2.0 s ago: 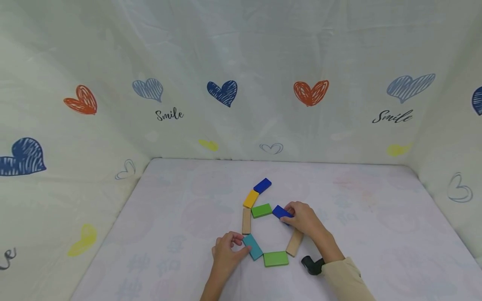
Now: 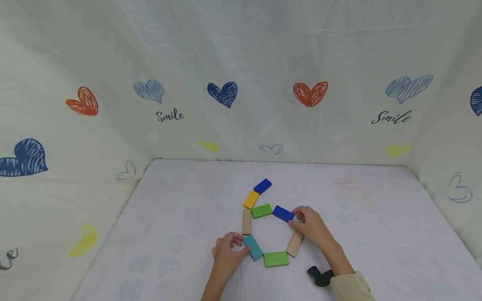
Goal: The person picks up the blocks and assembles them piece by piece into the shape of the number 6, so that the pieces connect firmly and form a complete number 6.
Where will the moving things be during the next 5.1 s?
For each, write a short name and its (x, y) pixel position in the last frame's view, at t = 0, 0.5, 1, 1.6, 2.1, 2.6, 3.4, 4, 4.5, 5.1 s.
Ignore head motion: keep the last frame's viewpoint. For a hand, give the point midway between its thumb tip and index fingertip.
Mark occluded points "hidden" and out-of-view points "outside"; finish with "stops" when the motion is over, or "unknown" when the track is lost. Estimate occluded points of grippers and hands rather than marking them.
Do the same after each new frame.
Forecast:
right hand: (290, 221) (290, 219) (290, 219) (296, 221) (300, 241) (298, 247) (298, 244) (295, 240) stops

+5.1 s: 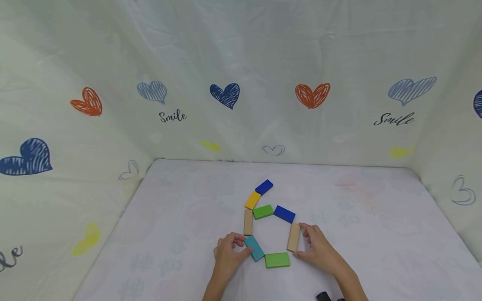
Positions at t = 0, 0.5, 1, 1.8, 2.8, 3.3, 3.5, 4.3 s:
right hand: (296, 242) (297, 240) (289, 256) (283, 263) (284, 261) (284, 261) (284, 261) (283, 258)

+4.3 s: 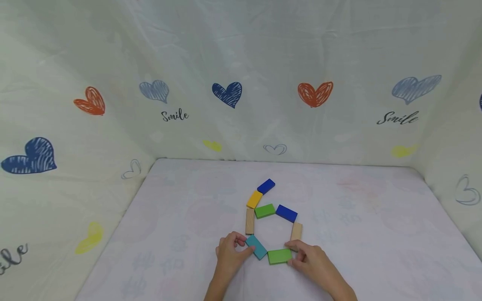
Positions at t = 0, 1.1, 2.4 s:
right hand: (285, 257) (250, 226) (249, 226)

